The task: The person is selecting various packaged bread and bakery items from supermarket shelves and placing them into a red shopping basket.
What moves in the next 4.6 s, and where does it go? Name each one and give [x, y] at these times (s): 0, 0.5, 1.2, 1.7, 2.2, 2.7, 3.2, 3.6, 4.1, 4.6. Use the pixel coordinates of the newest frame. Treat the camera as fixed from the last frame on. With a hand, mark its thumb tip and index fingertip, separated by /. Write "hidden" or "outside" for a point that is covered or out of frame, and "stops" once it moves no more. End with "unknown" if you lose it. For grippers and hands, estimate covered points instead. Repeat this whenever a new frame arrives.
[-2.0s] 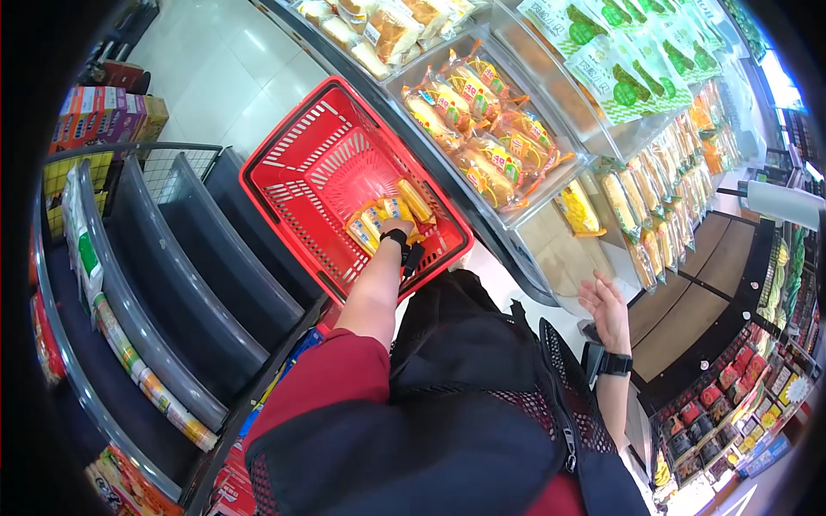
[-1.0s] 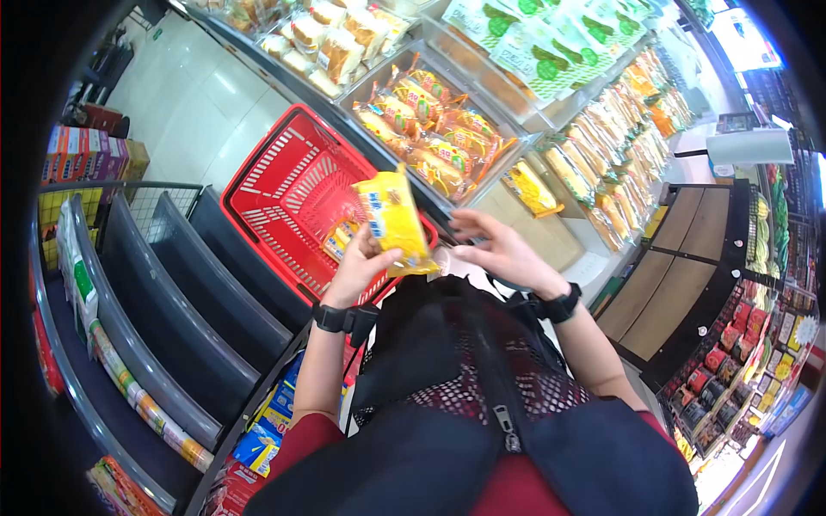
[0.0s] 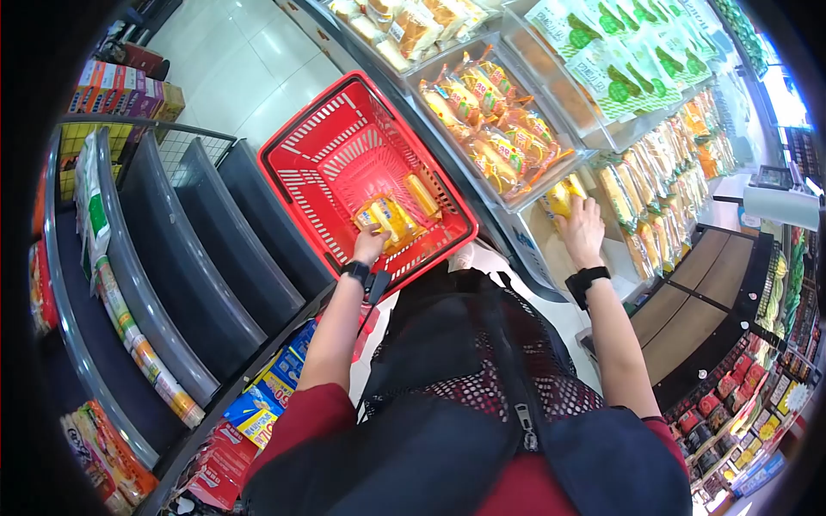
yellow wrapped bread pack: [394, 215] [399, 209] [444, 200] [580, 217] [547, 208] [554, 210] stops
yellow wrapped bread pack: [382, 219] [382, 219] [382, 219] [382, 219] [382, 219] [384, 222] [397, 189] [532, 195] [557, 225] [541, 230]
left hand: [388, 232]/[377, 226] [399, 206]/[384, 214] [444, 225]/[444, 204] [381, 208]/[381, 201] [374, 223]/[368, 220] [383, 225]/[370, 228] [387, 184]/[387, 189] [523, 217]/[521, 189] [411, 209]/[409, 199] [373, 234]/[369, 236]
right hand: [558, 219]/[573, 200] [586, 253]/[599, 234] [495, 248]/[506, 201] [585, 243]/[601, 222] [543, 220]/[563, 208] [581, 241]/[589, 237] [563, 204]/[569, 197] [524, 227]/[542, 184] [559, 241]/[571, 220] [555, 255]/[563, 243]

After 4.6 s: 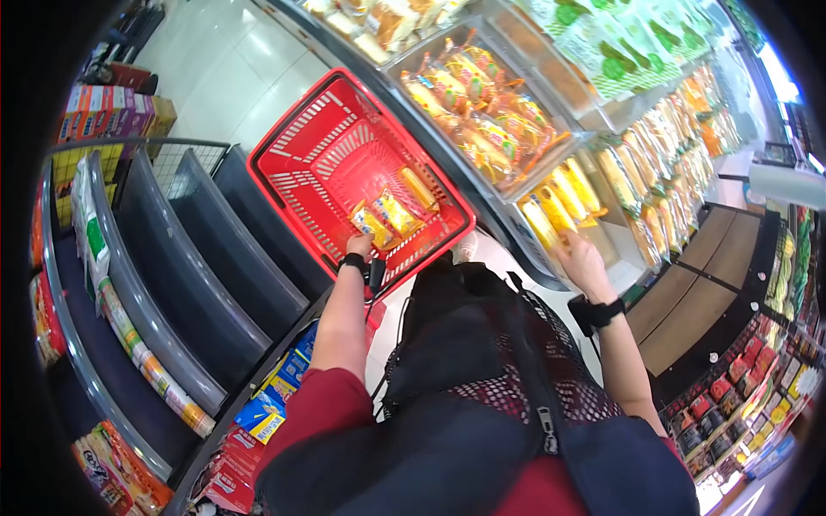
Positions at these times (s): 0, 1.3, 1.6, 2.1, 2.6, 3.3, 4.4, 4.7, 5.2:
yellow wrapped bread pack: [372, 226] [372, 211] [406, 181] [631, 232] [597, 233] [610, 234] stops
yellow wrapped bread pack: [396, 213] [396, 213] [396, 213] [396, 213] [396, 213] [395, 206] [471, 187] [598, 258] [602, 256]
left hand: [371, 232]/[368, 234] [370, 203]/[375, 210] [408, 202]/[407, 186] [564, 232]/[560, 185] [362, 220]/[358, 215] [400, 204]/[389, 215] [461, 196]/[448, 169] [592, 282]/[588, 239] [401, 245]/[393, 233]
right hand: [554, 250]/[563, 237] [560, 232]/[559, 210] [587, 237]/[605, 210] [633, 251]/[649, 234] [614, 240]/[618, 227] [590, 258]/[596, 246] [591, 258]/[612, 217] [594, 281]/[608, 249] [606, 272]/[618, 257]

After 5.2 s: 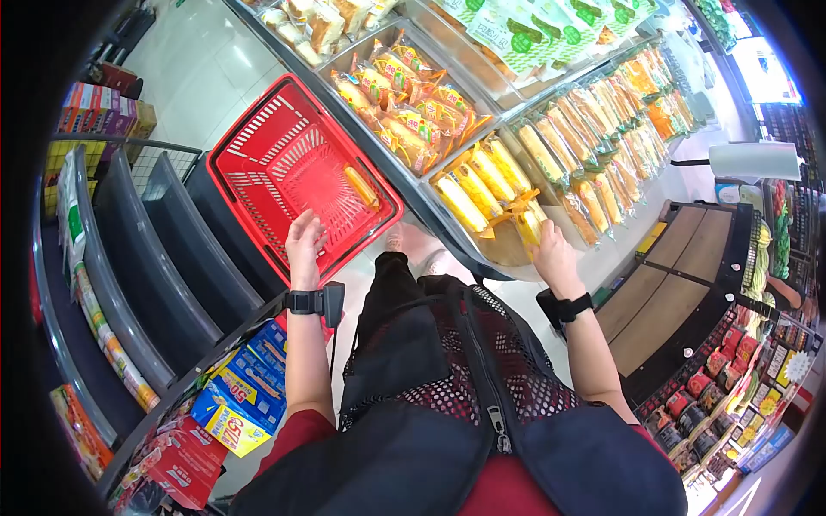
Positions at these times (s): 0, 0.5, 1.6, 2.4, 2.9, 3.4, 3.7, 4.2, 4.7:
yellow wrapped bread pack: [528, 230] [530, 234] [521, 205] [527, 217] [530, 224] stops
yellow wrapped bread pack: [361, 186] [361, 186] [366, 193] [435, 184] [520, 219] [510, 216] [510, 223] [508, 243] [508, 243]
left hand: [314, 219]/[311, 211] [327, 203]/[326, 200] [350, 171]/[345, 169] [409, 149]/[405, 143] [538, 210]/[527, 200] [540, 211]/[534, 203] [538, 225]/[545, 203] [354, 291]/[332, 268] [345, 289]/[328, 267]
right hand: [534, 247]/[545, 229] [538, 238]/[544, 229] [510, 193]/[518, 187] [539, 238]/[564, 200] [563, 253]/[571, 240] [563, 241]/[563, 243] [556, 257]/[565, 251] [564, 280]/[571, 269] [573, 180]/[585, 157]

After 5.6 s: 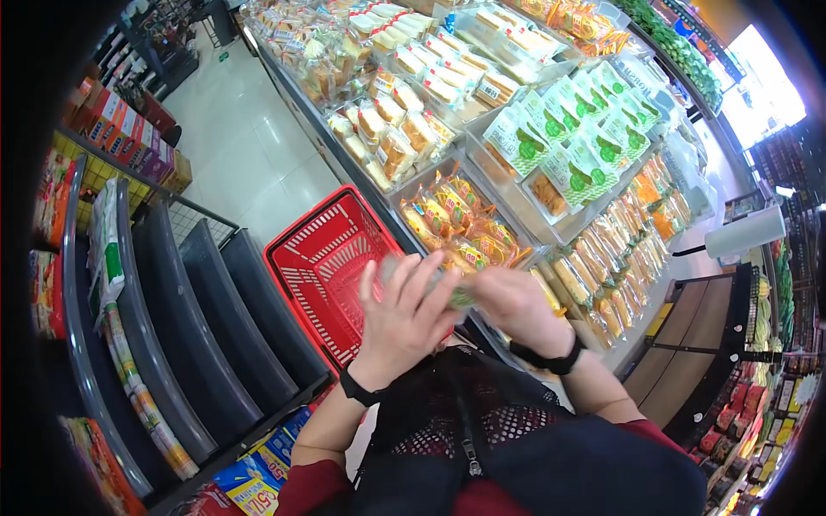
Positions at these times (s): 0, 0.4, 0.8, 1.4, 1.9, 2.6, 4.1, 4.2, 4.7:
green and white pastry pouch: [432, 284] [380, 298] [388, 310] [391, 320] stops
green and white pastry pouch: [563, 178] [563, 178] [563, 186] [493, 231] [378, 280] [376, 300] [368, 311] stops
green and white pastry pouch: [516, 142] [516, 142] [516, 142] [516, 142] [516, 142] [516, 142] [363, 252] [365, 256] [355, 290]
left hand: [453, 311]/[449, 271] [377, 313]/[373, 307] [383, 307]/[378, 302] [414, 291]/[378, 252] [362, 283]/[355, 280] [371, 309]/[364, 300] [357, 266]/[355, 262] [355, 266]/[350, 261] [347, 307]/[339, 294]
right hand: [478, 294]/[470, 286] [567, 197]/[571, 177] [583, 188]/[591, 173] [555, 254]/[545, 239] [505, 291]/[503, 281] [607, 228]/[616, 209] [498, 321]/[493, 310] [510, 325]/[506, 314] [575, 250]/[575, 234]

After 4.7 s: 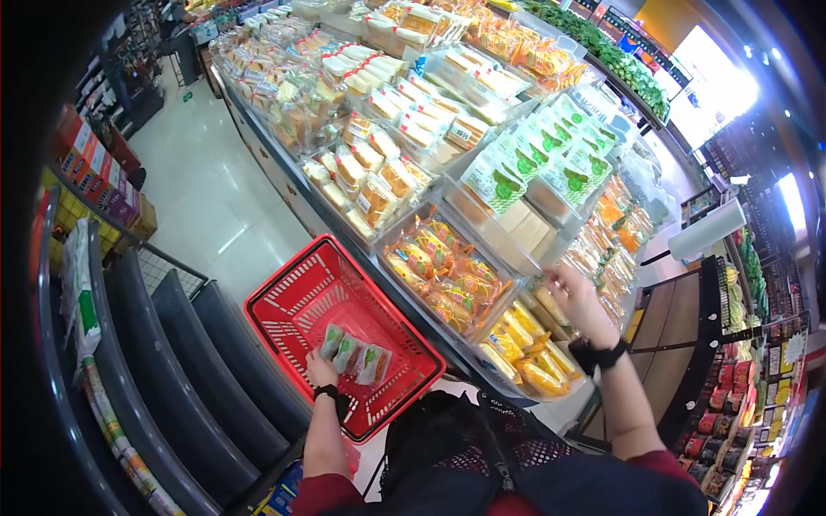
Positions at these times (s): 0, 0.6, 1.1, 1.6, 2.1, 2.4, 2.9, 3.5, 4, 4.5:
green and white pastry pouch: [372, 364] [372, 364] [372, 364] [372, 364] [372, 364] [372, 364] [372, 364] [367, 384] [354, 387] [349, 392]
green and white pastry pouch: [493, 184] [514, 194] [402, 376] [323, 302] [358, 331] stops
green and white pastry pouch: [518, 157] [518, 157] [518, 157] [518, 157] [493, 181] [491, 185] [397, 321] [393, 377] [380, 386] [375, 377]
left hand: [325, 359]/[316, 347] [334, 416]/[321, 405] [383, 371]/[365, 343] [319, 304]/[313, 303] [340, 342]/[336, 337] [330, 398]/[329, 393] [346, 416]/[344, 410] [369, 395]/[360, 390] [341, 396]/[341, 399] [347, 392]/[340, 387]
right hand: [547, 286]/[546, 272] [539, 182]/[539, 176] [406, 347]/[404, 337] [509, 313]/[507, 306] [514, 190]/[524, 173] [509, 172]/[513, 173] [434, 307]/[425, 297] [407, 381]/[413, 383] [382, 397]/[382, 395] [402, 357]/[397, 352]

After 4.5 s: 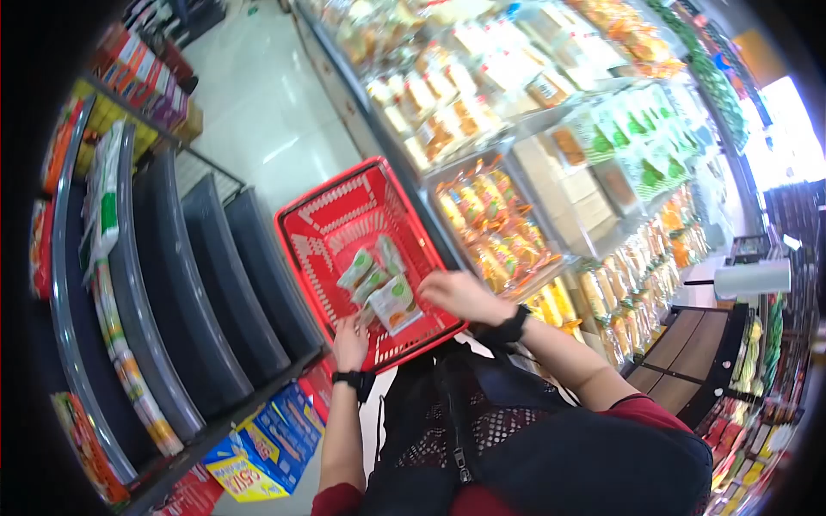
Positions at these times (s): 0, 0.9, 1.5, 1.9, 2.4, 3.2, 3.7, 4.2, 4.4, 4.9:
green and white pastry pouch: [583, 139] [515, 206] [417, 308] stops
green and white pastry pouch: [638, 178] [638, 178] [638, 178] [638, 178] [645, 159] [488, 323] [342, 337] [322, 244] [331, 245] [327, 257]
green and white pastry pouch: hidden hidden hidden hidden [675, 148] [675, 148] [641, 178] [612, 196] [419, 238] [353, 244]
left hand: [362, 323]/[357, 316] [379, 361]/[373, 352] [357, 390]/[351, 380] [375, 336]/[371, 325] [401, 319]/[398, 306] [467, 320]/[461, 315] [330, 346]/[323, 345] [315, 253]/[313, 252] [319, 247]/[319, 246] [324, 264]/[325, 264]
right hand: [428, 296]/[424, 290] [573, 234]/[569, 216] [429, 319]/[431, 314] [562, 206]/[562, 190] [663, 163]/[664, 162] [526, 310]/[516, 302] [643, 175]/[646, 173] [646, 210]/[638, 205] [460, 234]/[456, 229] [364, 243]/[368, 246]

